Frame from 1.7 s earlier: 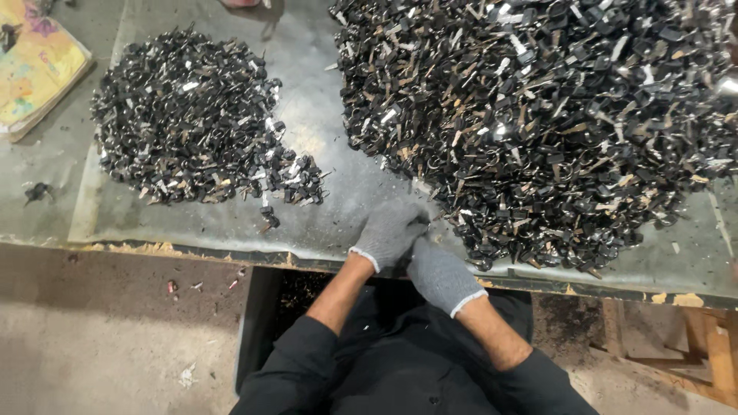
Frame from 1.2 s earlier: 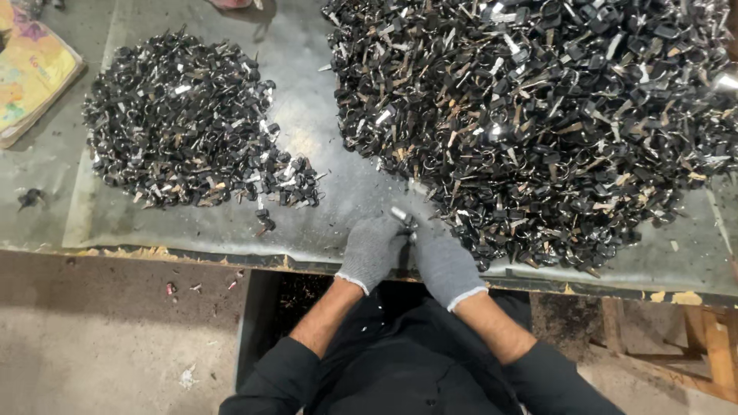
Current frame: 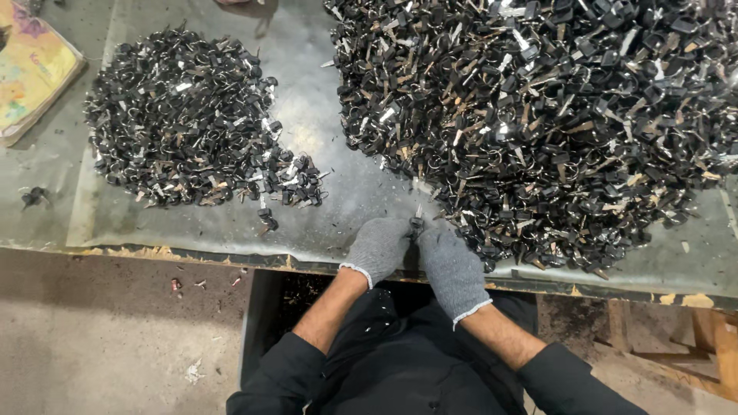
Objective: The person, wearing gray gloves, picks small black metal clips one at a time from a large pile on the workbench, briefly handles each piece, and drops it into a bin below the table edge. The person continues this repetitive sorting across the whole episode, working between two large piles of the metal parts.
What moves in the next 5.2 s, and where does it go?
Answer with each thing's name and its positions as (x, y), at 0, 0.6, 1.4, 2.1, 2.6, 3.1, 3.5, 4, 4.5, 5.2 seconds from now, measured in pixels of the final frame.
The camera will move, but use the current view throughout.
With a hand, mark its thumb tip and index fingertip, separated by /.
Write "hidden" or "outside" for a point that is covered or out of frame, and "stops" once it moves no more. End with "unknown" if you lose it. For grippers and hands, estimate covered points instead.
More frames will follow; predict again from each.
left hand: (407, 240)/(404, 235) (409, 238)/(407, 230) (406, 237)/(412, 227) (406, 234)/(408, 213) (403, 240)/(406, 229) (405, 246)/(405, 239) (406, 240)/(406, 239) (401, 240)/(400, 239) stops
right hand: (427, 245)/(435, 236) (424, 258)/(426, 221) (423, 243)/(432, 229) (432, 245)/(433, 226) (421, 246)/(426, 212) (408, 259)/(412, 251) (428, 236)/(444, 219) (420, 241)/(429, 228) (431, 247)/(433, 236) (416, 247)/(424, 222)

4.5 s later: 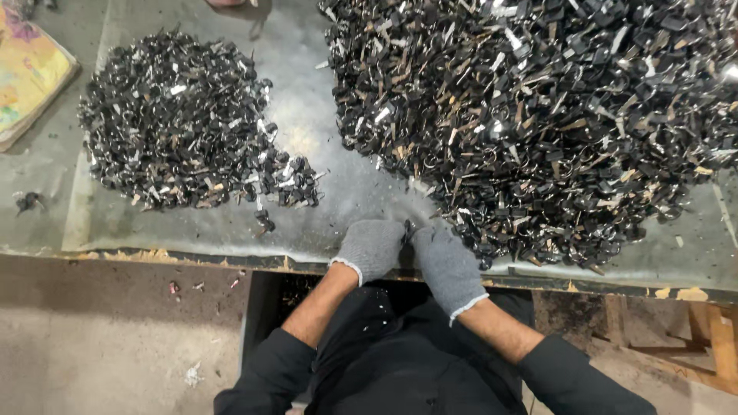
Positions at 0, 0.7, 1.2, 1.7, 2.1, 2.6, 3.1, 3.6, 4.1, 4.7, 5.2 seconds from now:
black-headed keys on a ring: (408, 228) (408, 228) (407, 230) (404, 227) (414, 231) (318, 191) stops
black-headed keys on a ring: hidden hidden hidden hidden hidden hidden (419, 246) (422, 247) (411, 228) stops
small trimming knife: hidden hidden hidden (413, 234) (446, 227) (421, 243) (436, 257) (441, 257) (423, 245) hidden hidden
left hand: (396, 245)/(394, 243) (397, 239)/(394, 242) (393, 244)/(394, 239) (396, 243)/(407, 225) (400, 246)/(397, 242) (370, 205)/(369, 200) (410, 228)/(411, 222) (413, 258)/(416, 246) (401, 238)/(394, 212) (398, 235)/(399, 229) (404, 234)/(402, 229)
right hand: (429, 246)/(430, 234) (414, 246)/(421, 221) (415, 243)/(421, 236) (401, 247)/(403, 214) (426, 232)/(438, 210) (411, 260)/(413, 211) (423, 259)/(437, 230) (427, 254)/(436, 227) (415, 254)/(426, 223) (411, 247)/(419, 235) (415, 247)/(421, 235)

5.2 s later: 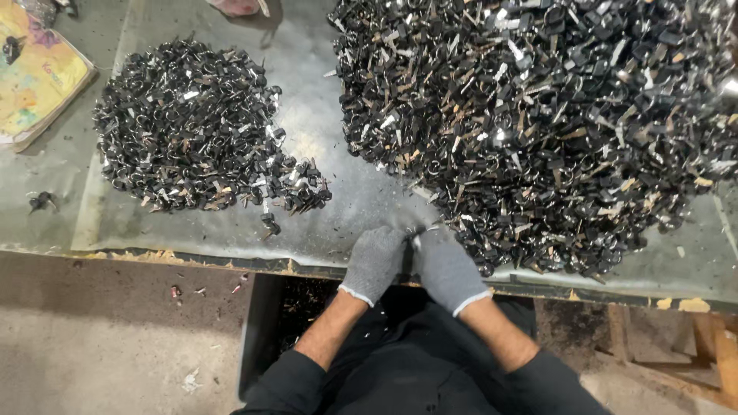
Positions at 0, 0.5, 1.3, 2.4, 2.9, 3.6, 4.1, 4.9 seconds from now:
small trimming knife: hidden (410, 245) hidden (416, 263) (424, 249) hidden hidden (417, 243)
right hand: (417, 253)/(423, 241) (416, 250)/(423, 235) (413, 256)/(416, 243) (418, 278)/(416, 248) (417, 260)/(430, 255) (429, 250)/(430, 236) (422, 249)/(427, 235) (422, 252)/(425, 226)

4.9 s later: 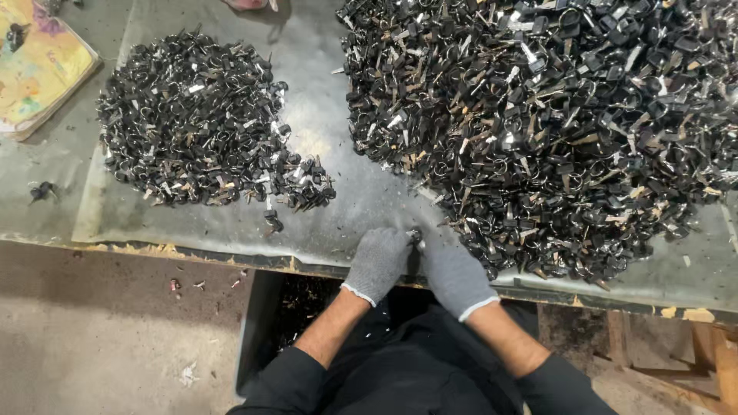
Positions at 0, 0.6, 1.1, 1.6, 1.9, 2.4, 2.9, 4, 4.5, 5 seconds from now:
black-headed keys on a ring: (414, 235) (408, 234) (421, 240) (413, 238) (417, 242) (418, 241) (421, 235) (333, 187) stops
small trimming knife: (420, 244) (417, 240) (426, 239) (434, 238) (431, 241) (424, 248) hidden hidden (427, 252) (423, 249)
left hand: (409, 245)/(411, 239) (401, 246)/(406, 233) (405, 255)/(402, 255) (406, 256)/(406, 253) (404, 262)/(404, 255) (409, 254)/(407, 253) (406, 249)/(404, 250) (412, 241)/(420, 229) (405, 243)/(410, 227) (412, 249)/(413, 237)
right hand: (425, 254)/(428, 227) (411, 257)/(414, 247) (427, 264)/(435, 257) (427, 252)/(434, 234) (430, 248)/(428, 219) (425, 263)/(437, 236) (424, 251)/(436, 223) (437, 255)/(450, 244) (425, 261)/(428, 221) (423, 265)/(425, 255)

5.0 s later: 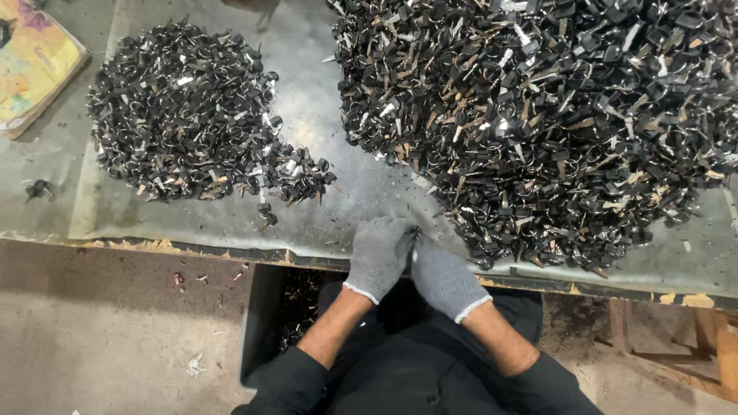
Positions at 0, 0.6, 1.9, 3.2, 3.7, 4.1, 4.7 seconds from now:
black-headed keys on a ring: (412, 234) (404, 215) (406, 217) (396, 218) (407, 224) stops
small trimming knife: (420, 239) (416, 235) hidden (405, 252) hidden hidden hidden
left hand: (408, 239)/(408, 227) (396, 237)/(398, 230) (395, 240)/(409, 228) (395, 225)/(391, 201) (400, 236)/(400, 229) (397, 238)/(407, 224) (400, 239)/(397, 238)
right hand: (420, 255)/(422, 245) (411, 250)/(415, 209) (428, 244)/(429, 240) (408, 263)/(404, 241) (415, 239)/(424, 222) (415, 239)/(422, 225) (413, 254)/(422, 227)

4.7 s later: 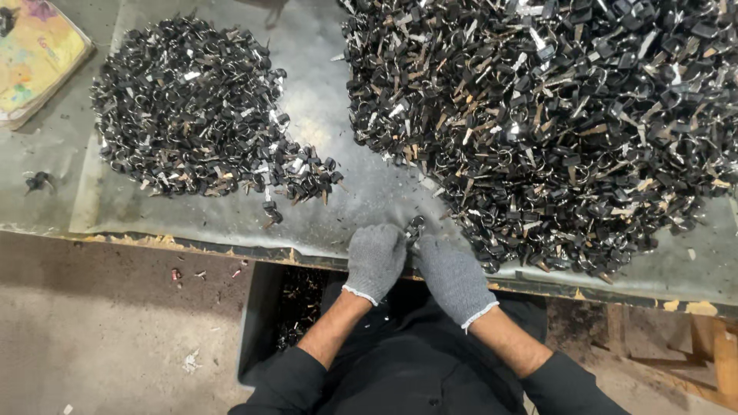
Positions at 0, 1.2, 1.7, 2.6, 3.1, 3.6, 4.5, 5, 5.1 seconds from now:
small trimming knife: hidden (417, 239) (418, 229) (422, 235) (426, 237) (425, 239) (425, 241) (430, 227) hidden
right hand: (417, 256)/(428, 229) (419, 244)/(418, 210) (410, 241)/(419, 210) (420, 250)/(423, 214) (416, 243)/(417, 206) (419, 262)/(425, 247) (421, 249)/(432, 237) (430, 245)/(431, 241) (426, 255)/(425, 250)

